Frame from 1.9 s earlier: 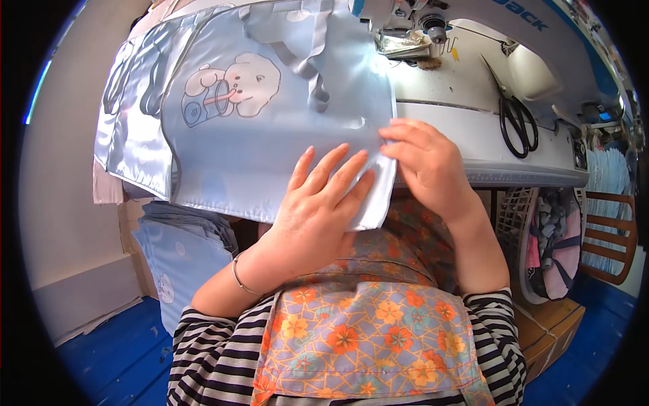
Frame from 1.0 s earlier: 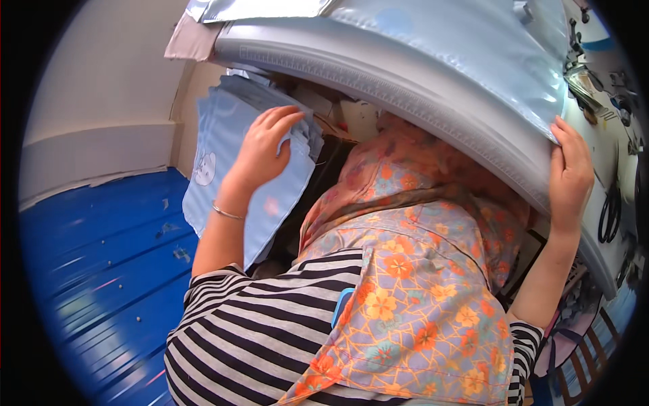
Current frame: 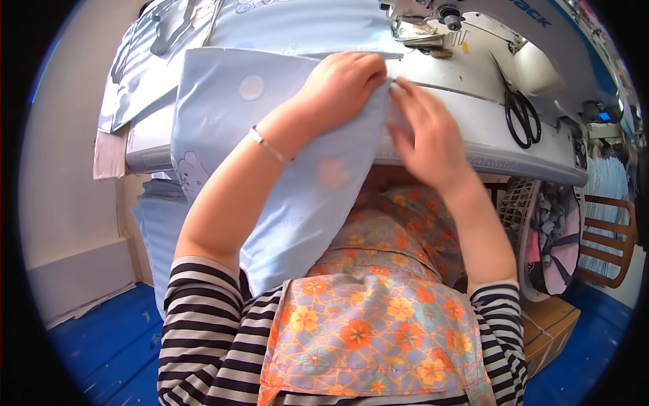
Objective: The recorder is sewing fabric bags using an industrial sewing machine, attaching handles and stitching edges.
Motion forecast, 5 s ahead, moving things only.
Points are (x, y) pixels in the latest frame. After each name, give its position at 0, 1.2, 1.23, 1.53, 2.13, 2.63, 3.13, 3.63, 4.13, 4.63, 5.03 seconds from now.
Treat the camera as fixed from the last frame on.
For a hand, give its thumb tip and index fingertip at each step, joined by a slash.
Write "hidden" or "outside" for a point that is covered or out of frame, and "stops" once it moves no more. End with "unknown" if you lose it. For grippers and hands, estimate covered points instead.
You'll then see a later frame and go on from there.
light blue bag panel with puppy face print: (274, 157) (311, 126) (312, 124) (322, 111) (312, 68) (310, 36) (295, 38) (281, 84) (334, 90) (329, 91) (320, 91)
gray webbing handle strap: hidden hidden hidden hidden hidden hidden hidden hidden hidden (558, 229) (601, 249)
left hand: (377, 77)/(377, 76) (374, 90)/(381, 63) (370, 99)/(378, 71) (324, 234)/(337, 173) (252, 149)/(273, 107) (247, 86)/(268, 59) (262, 93)/(272, 73) (366, 190)/(363, 179) (356, 129)/(372, 95) (356, 123)/(372, 90) (358, 119)/(373, 88)
right hand: (400, 125)/(391, 94) (414, 130)/(400, 109) (416, 134)/(402, 112) (416, 153)/(401, 130) (420, 135)/(404, 116) (400, 91)/(395, 75) (398, 71)/(392, 51) (412, 80)/(399, 65) (527, 173)/(535, 160) (548, 223)/(548, 224) (612, 254)/(611, 245)

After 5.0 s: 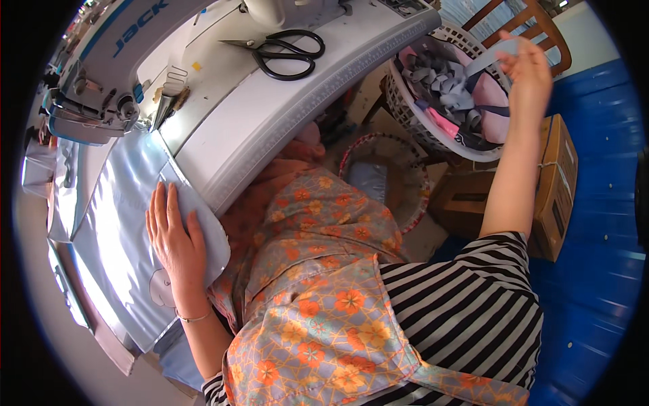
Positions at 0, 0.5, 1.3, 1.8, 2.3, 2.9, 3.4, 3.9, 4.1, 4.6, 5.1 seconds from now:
light blue bag panel with puppy face print: (142, 231) (125, 273) (141, 248) (142, 245) (135, 234) (121, 214) (105, 228) stops
gray webbing handle strap: (485, 59) (286, 222) (107, 242) (109, 254) (105, 247) (108, 236) (157, 251) (122, 253) (105, 274) (92, 207) (89, 235)
left hand: (183, 211)/(169, 184) (286, 250)/(257, 171) (159, 156)/(155, 143) (165, 155)/(160, 137) (121, 196)/(101, 182) (103, 220)/(105, 210) (151, 260)/(134, 233) (119, 260)/(101, 233) (104, 278)/(89, 259) (152, 193)/(135, 176) (170, 170)/(164, 152)
right hand: (522, 44)/(511, 37) (291, 249)/(267, 245) (163, 127)/(162, 123) (176, 127)/(164, 128) (188, 144)/(169, 147) (185, 141)/(167, 144) (218, 273)/(202, 270) (213, 246)/(198, 242) (221, 189)/(214, 192) (174, 135)/(181, 133) (186, 138)/(169, 140)

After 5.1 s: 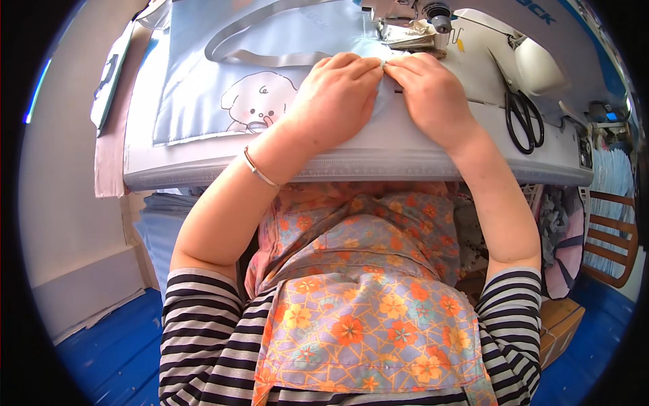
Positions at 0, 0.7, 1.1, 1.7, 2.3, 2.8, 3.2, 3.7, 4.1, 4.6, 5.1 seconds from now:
light blue bag panel with puppy face print: (264, 66) (265, 42) (253, 57) (262, 110) (273, 107) (281, 112) (273, 95) (255, 86) (266, 74) (252, 54) (269, 44)
light blue bag panel with puppy and cup print: hidden (183, 263) (183, 263) (183, 263) (183, 263) (183, 263) (183, 263) (183, 263) (183, 263) (186, 264) (209, 202)
gray webbing handle strap: (213, 49) (263, 11) stops
left hand: (370, 89)/(378, 70) (227, 93)/(247, 63) (208, 142)/(217, 119) (301, 222)/(317, 205) (357, 175)/(365, 162) (331, 198)/(350, 172) (341, 162)/(354, 139) (252, 214)/(256, 200) (224, 243)/(227, 226) (218, 238)/(219, 236) (302, 120)/(306, 113)
right hand: (405, 83)/(389, 67) (402, 73)/(384, 57) (402, 76)/(382, 56) (403, 79)/(381, 60) (396, 143)/(377, 129) (403, 104)/(388, 93) (415, 122)/(391, 101) (418, 91)/(397, 80) (417, 77)/(401, 67) (405, 74)/(392, 62) (398, 82)/(385, 58)

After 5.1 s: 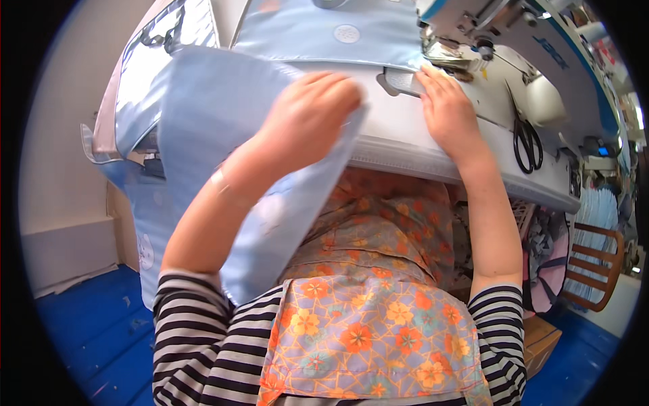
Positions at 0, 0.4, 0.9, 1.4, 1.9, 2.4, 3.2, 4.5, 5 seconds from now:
light blue bag panel with puppy face print: (330, 30) (345, 13) (345, 13) (345, 13) (345, 13) (345, 13) hidden hidden hidden
light blue bag panel with puppy and cup print: (253, 162) (315, 153) (334, 149) (336, 141) (340, 112) (341, 75) (332, 43) (333, 93) (333, 93)
gray webbing handle strap: hidden hidden hidden hidden hidden hidden hidden (531, 233) (589, 237)
left hand: (342, 110)/(349, 104) (406, 63)/(410, 58) (410, 78)/(414, 69) (405, 86)/(411, 69) (336, 238)/(351, 183) (296, 145)/(323, 113) (296, 84)/(313, 65) (326, 145)/(345, 119) (402, 172)/(431, 144)
right hand: (427, 96)/(419, 72) (401, 168)/(384, 144) (411, 161)/(394, 142) (418, 146)/(409, 127) (424, 159)/(417, 139) (430, 139)/(420, 124) (418, 89)/(414, 73) (533, 239)/(534, 234) (599, 236)/(597, 234)

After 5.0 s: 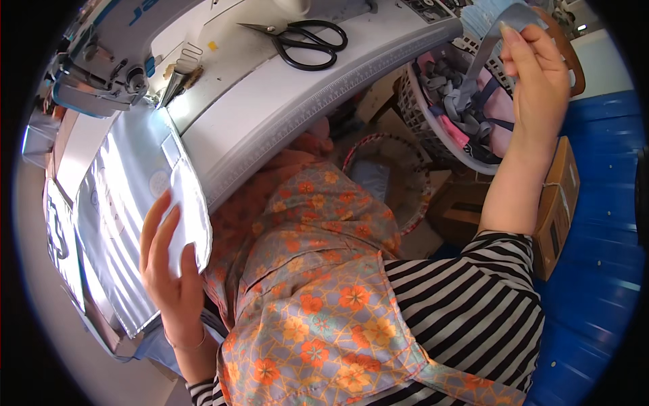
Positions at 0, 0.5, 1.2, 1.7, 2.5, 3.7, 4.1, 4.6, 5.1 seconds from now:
light blue bag panel with puppy and cup print: (140, 213) (140, 213) (140, 213) (140, 217) (133, 191) (110, 196) (110, 196) (113, 197) (107, 193)
gray webbing handle strap: (485, 49) (236, 165) (133, 152) (117, 230) (109, 197) (104, 240) (129, 189) (108, 222) (95, 207)
left hand: (187, 242)/(178, 202) (222, 259)/(208, 202) (123, 168)/(112, 152) (172, 135)/(168, 113) (114, 202)/(101, 187) (105, 243)/(95, 218) (103, 202)/(88, 189) (178, 148)/(175, 126) (165, 145)/(157, 120)
right hand: (497, 35)/(493, 35) (248, 192)/(244, 185) (178, 108)/(188, 109) (184, 106)/(175, 104) (194, 121)/(176, 121) (218, 123)/(214, 125) (182, 109)/(187, 111) (195, 115)/(180, 117) (189, 115)/(171, 115)

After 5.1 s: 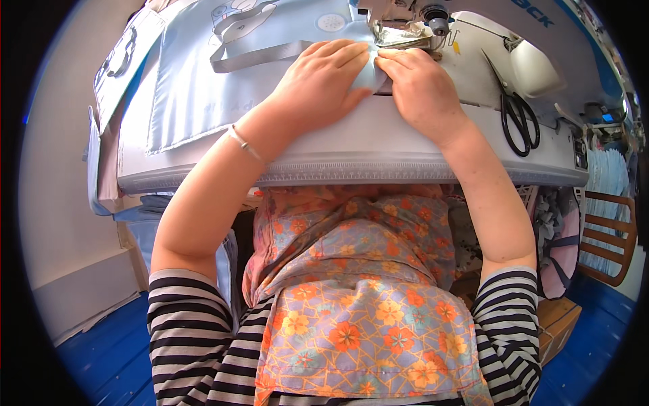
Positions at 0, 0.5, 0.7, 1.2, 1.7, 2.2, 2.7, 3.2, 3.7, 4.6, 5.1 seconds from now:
light blue bag panel with puppy and cup print: (259, 63) (255, 61) (250, 79) (263, 110) (284, 106) (280, 98) (271, 107) (267, 81) (276, 57) (273, 34) (273, 34)
light blue bag panel with bunny print: hidden (172, 256) (172, 256) (172, 256) (172, 256) (172, 256) (172, 256) (188, 274) (208, 304) (278, 182) (277, 162)
left hand: (354, 78)/(364, 51) (216, 128)/(232, 101) (235, 160)/(247, 131) (318, 192)/(343, 170) (355, 192)/(362, 172) (327, 200)/(342, 174) (200, 234)/(206, 219) (220, 242)/(216, 237) (217, 180)/(225, 169) (365, 77)/(368, 71) (362, 70)/(365, 48)
right hand: (396, 77)/(379, 59) (395, 78)/(379, 60) (394, 79)/(379, 61) (397, 79)/(379, 61) (401, 155)/(381, 131) (399, 146)/(382, 132) (420, 122)/(398, 109) (398, 94)/(385, 86) (391, 87)/(378, 72) (385, 161)/(361, 142) (385, 132)/(371, 114)

